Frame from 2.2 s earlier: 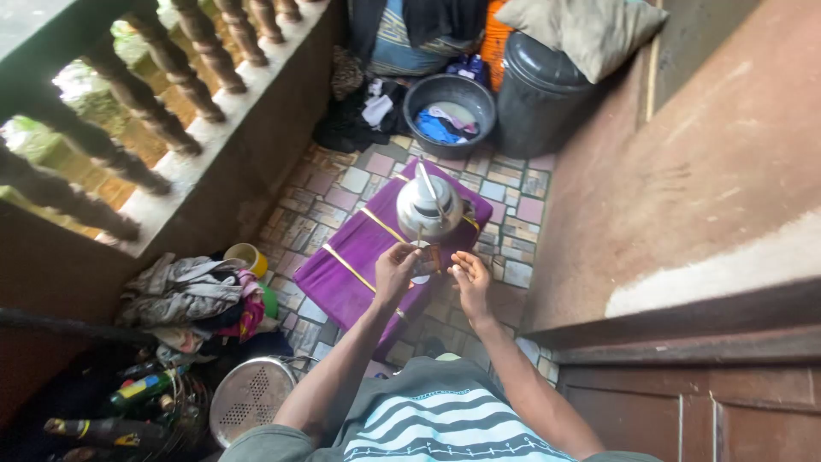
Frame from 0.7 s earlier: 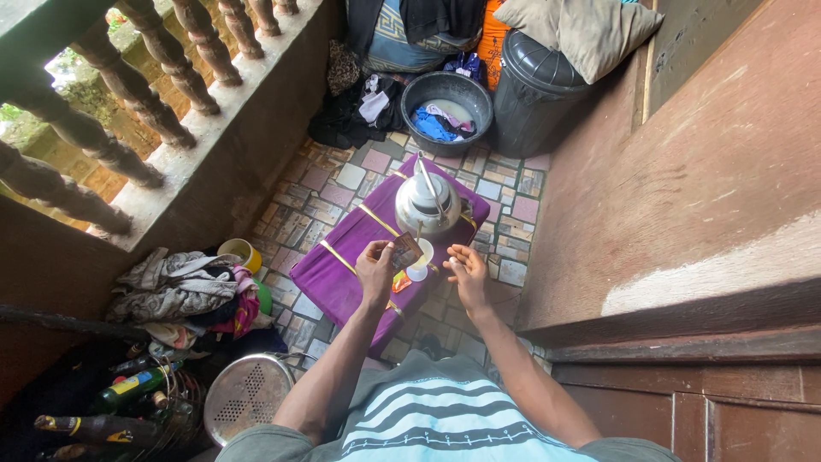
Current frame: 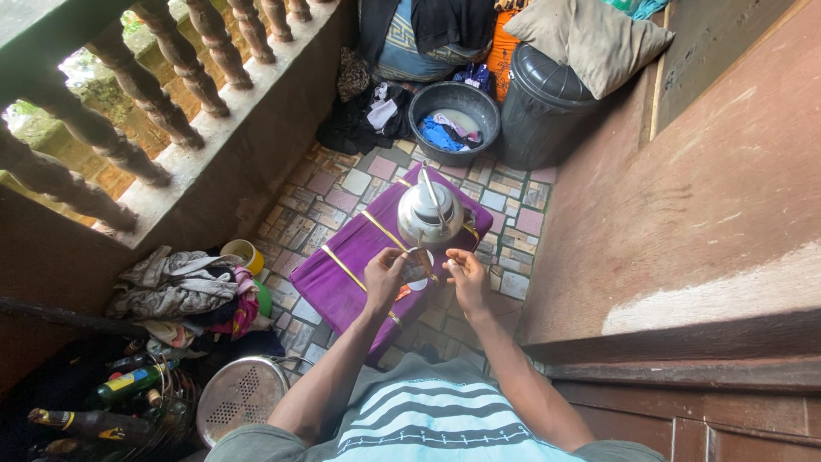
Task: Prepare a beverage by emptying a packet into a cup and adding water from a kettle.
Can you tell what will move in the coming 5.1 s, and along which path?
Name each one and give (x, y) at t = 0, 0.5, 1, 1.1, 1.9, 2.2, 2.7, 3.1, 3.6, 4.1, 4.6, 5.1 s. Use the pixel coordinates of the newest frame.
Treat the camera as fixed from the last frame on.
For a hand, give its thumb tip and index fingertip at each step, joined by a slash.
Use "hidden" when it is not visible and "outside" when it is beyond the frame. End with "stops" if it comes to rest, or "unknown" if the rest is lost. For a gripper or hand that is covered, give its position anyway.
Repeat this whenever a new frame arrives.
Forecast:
brown drink sachet: (416, 264) (405, 271) (399, 283) (399, 284) (400, 295) (397, 293) (394, 291) (394, 288) (393, 268) (388, 259) stops
left hand: (404, 255)/(404, 254) (397, 261)/(399, 258) (394, 273)/(398, 265) (394, 273)/(398, 265) (396, 273)/(393, 281) (393, 273)/(391, 280) (391, 272)/(389, 280) (390, 270)/(392, 276) (379, 241)/(387, 245) (371, 233)/(379, 233) stops
right hand: (451, 262)/(449, 252) (420, 266)/(419, 257) (409, 271)/(407, 266) (409, 271)/(407, 265) (404, 278)/(402, 273) (401, 276)/(398, 274) (398, 274)/(396, 273) (398, 270)/(395, 271) (397, 240)/(394, 244) (393, 231)/(389, 232) stops

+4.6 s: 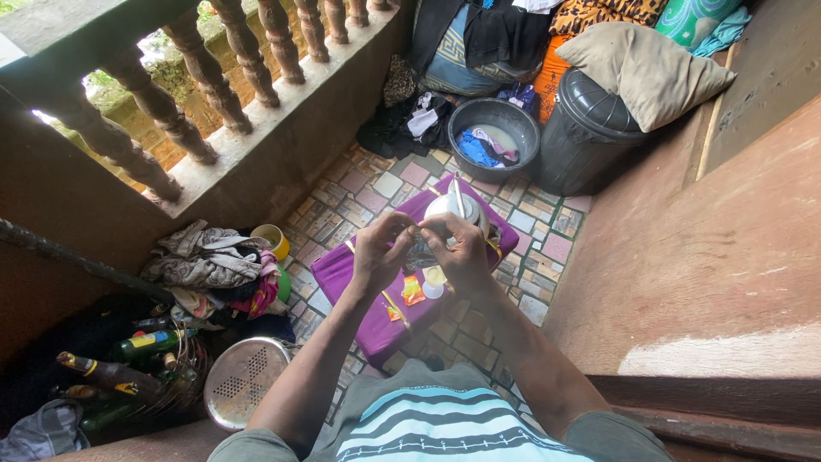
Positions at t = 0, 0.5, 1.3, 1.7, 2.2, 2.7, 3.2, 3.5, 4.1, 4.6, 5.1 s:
left hand: (411, 231)/(412, 225) (409, 228)/(415, 225) (416, 238)/(418, 241) (412, 230)/(415, 230) (399, 220)/(403, 223) (411, 225)/(394, 216) (406, 227)/(416, 232) (405, 229)/(416, 233) (415, 233)/(401, 227) (410, 231)/(419, 229) (419, 240)/(423, 238)
right hand: (425, 233)/(423, 227) (428, 231)/(424, 226) (430, 236)/(431, 238) (439, 229)/(427, 234) (438, 226)/(431, 224) (435, 227)/(432, 225) (458, 218)/(448, 214) (445, 218)/(443, 209) (436, 228)/(431, 224) (439, 228)/(437, 221) (427, 243)/(432, 237)

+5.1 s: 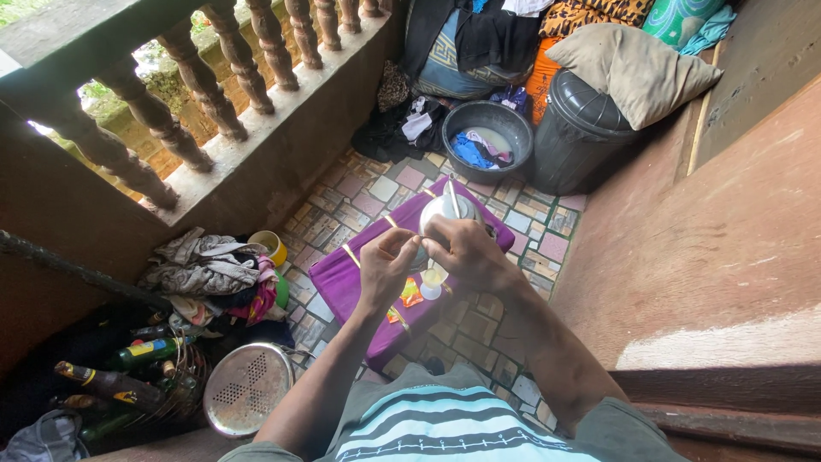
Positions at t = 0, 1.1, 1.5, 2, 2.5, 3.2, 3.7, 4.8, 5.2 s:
right hand: (425, 244)/(430, 238) (426, 245)/(435, 244) (426, 244)/(434, 243) (425, 238)/(432, 239) (426, 233)/(430, 237) (424, 233)/(419, 223) stops

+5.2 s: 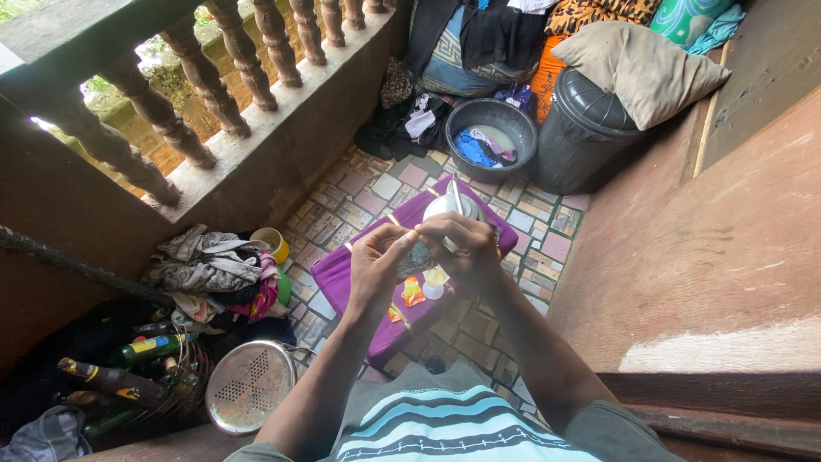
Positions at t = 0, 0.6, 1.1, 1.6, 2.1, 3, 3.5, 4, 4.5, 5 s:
brown drink sachet: (414, 258) (411, 266) (398, 281) (388, 295) (386, 309) (405, 267) (411, 252) (408, 242) (412, 243) (420, 250)
left hand: (411, 237)/(416, 236) (410, 247)/(416, 250) (395, 286)/(393, 278) (388, 283)/(385, 281) (386, 289)/(394, 297) (399, 239)/(409, 250) (396, 227)/(410, 237) (394, 225)/(402, 225) (407, 225)/(403, 218) (417, 243)/(411, 245)
right hand: (422, 237)/(423, 226) (414, 249)/(422, 242) (405, 262)/(408, 272) (390, 290)/(389, 284) (398, 288)/(406, 294) (406, 249)/(417, 259) (418, 235)/(428, 243) (414, 224)/(411, 223) (417, 223)/(420, 214) (423, 239)/(433, 233)

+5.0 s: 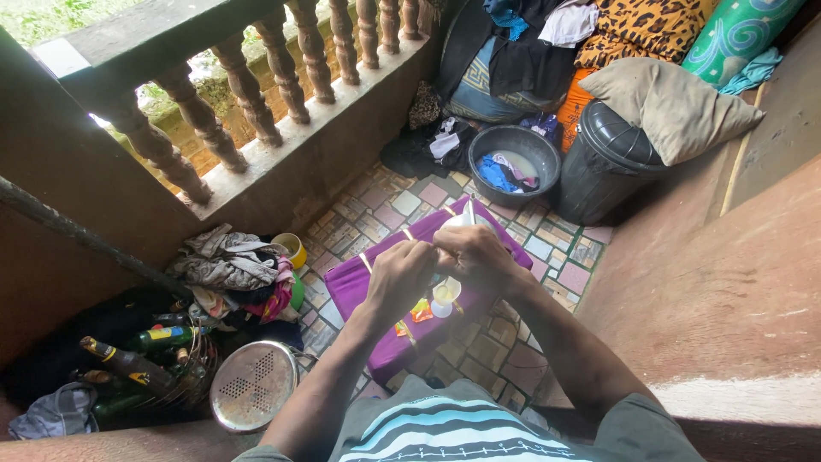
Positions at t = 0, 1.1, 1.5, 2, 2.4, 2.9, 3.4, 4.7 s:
brown drink sachet: (436, 267) (428, 250) (425, 245) (418, 240) (420, 242) (420, 245) (420, 257) (411, 269)
left hand: (433, 259)/(427, 261) (429, 276)/(430, 265) (420, 246)/(416, 227) (419, 240)/(426, 230) (412, 229)/(427, 230) (427, 249)/(433, 238) (428, 253)/(435, 253) (418, 269)/(427, 262)
right hand: (440, 256)/(450, 251) (427, 261)/(417, 274) (433, 220)/(433, 234) (421, 229)/(418, 221) (427, 231)/(426, 227) (430, 230)/(429, 224) (431, 247)/(430, 241) (425, 261)/(433, 255)

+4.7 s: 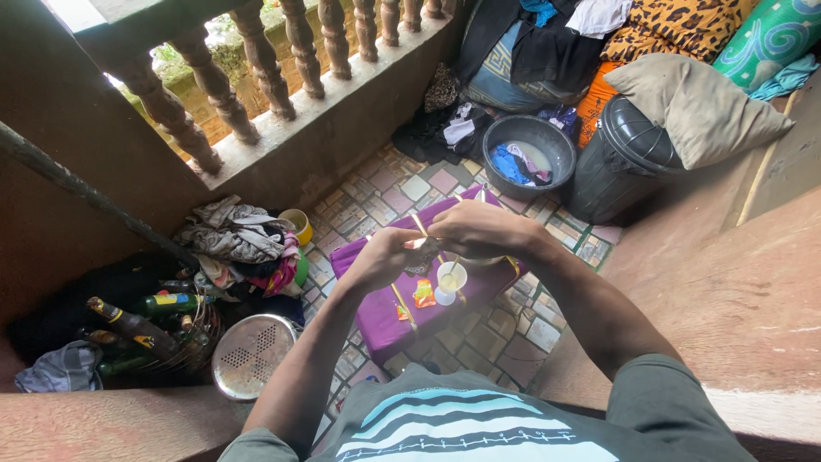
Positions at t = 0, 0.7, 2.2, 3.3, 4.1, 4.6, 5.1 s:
brown drink sachet: (421, 255) (412, 244) (375, 278) (408, 229) (423, 226) (424, 235) (422, 242)
left hand: (428, 256)/(437, 250) (419, 238)/(430, 243) (378, 274)/(385, 272) (395, 234)/(391, 225) (428, 250)/(416, 215) (423, 250)/(416, 247) (420, 249)/(422, 250)
right hand: (436, 249)/(445, 243) (440, 228)/(440, 242) (411, 285)/(411, 284) (421, 248)/(426, 241) (428, 238)/(430, 234) (431, 245)/(433, 245) (421, 249)/(421, 250)

